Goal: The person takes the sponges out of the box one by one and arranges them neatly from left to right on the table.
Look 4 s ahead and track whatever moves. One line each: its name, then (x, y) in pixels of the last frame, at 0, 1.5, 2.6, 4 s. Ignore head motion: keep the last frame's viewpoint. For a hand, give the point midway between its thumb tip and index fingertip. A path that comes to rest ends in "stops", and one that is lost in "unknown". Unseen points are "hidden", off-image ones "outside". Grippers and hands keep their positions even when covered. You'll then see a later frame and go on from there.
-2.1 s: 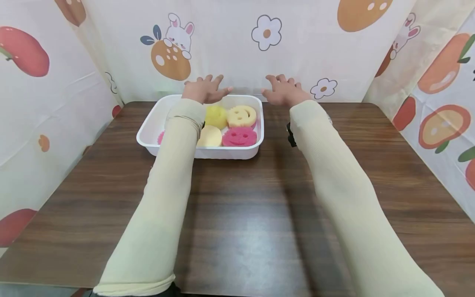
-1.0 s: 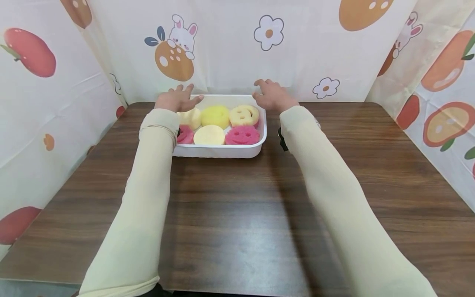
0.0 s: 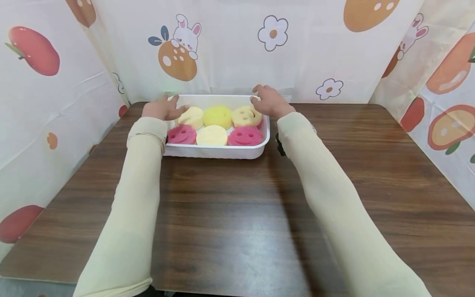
left hand: (180, 100) (168, 107) stops
right hand: (252, 94) (245, 103) (244, 109) (239, 109)

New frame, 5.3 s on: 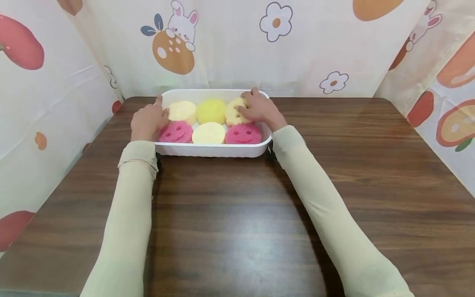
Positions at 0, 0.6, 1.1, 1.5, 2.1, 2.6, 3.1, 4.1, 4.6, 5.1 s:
pale yellow smiley sponge with pink underside: (238, 112) (239, 110) (239, 110) (239, 108) (241, 107) (241, 105) (242, 103) (244, 102) (246, 101) (250, 98)
right hand: (240, 101) (239, 97) (242, 95) (243, 93) (245, 91) (245, 89) (248, 86) (252, 85) (254, 84) (259, 82)

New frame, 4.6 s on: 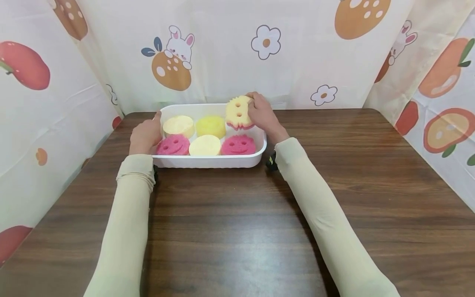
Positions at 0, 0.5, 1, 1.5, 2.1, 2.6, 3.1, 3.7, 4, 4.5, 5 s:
pale yellow smiley sponge with pink underside: (239, 112) (242, 110) (248, 109) (256, 107) (266, 108) (276, 110) (280, 110) (281, 116) (282, 119) (281, 123) (280, 124)
right hand: (247, 97) (252, 96) (259, 95) (269, 93) (280, 94) (291, 97) (295, 98) (296, 107) (296, 110) (296, 114) (294, 115)

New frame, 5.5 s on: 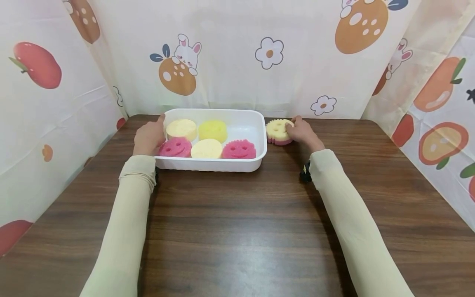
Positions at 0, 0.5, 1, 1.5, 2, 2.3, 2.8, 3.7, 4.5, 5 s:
right hand: (291, 123) (292, 122) (292, 112) (282, 104) (268, 104) (259, 107) (248, 112) (241, 119) (235, 124) (231, 129)

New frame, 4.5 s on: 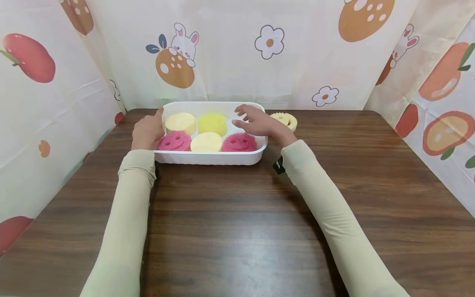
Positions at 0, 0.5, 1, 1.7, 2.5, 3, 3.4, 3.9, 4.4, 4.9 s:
right hand: (234, 117) (230, 123) (228, 124) (226, 131) (226, 140) stops

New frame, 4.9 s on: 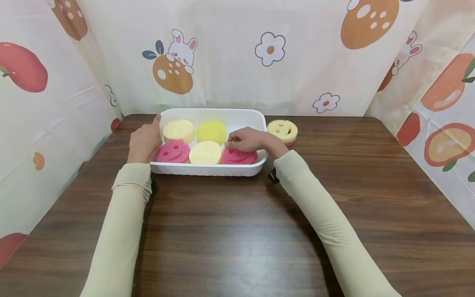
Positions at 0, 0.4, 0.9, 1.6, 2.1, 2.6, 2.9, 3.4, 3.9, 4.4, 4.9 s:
pink smiley sponge: (239, 155) (239, 155) (239, 155) (239, 155) (239, 156) (238, 154) (238, 153) (239, 152) (238, 150) (238, 146) (245, 138)
right hand: (227, 148) (227, 148) (228, 148) (227, 147) (226, 147) (226, 144) (226, 142) (227, 139) (228, 137) (229, 133) (240, 120)

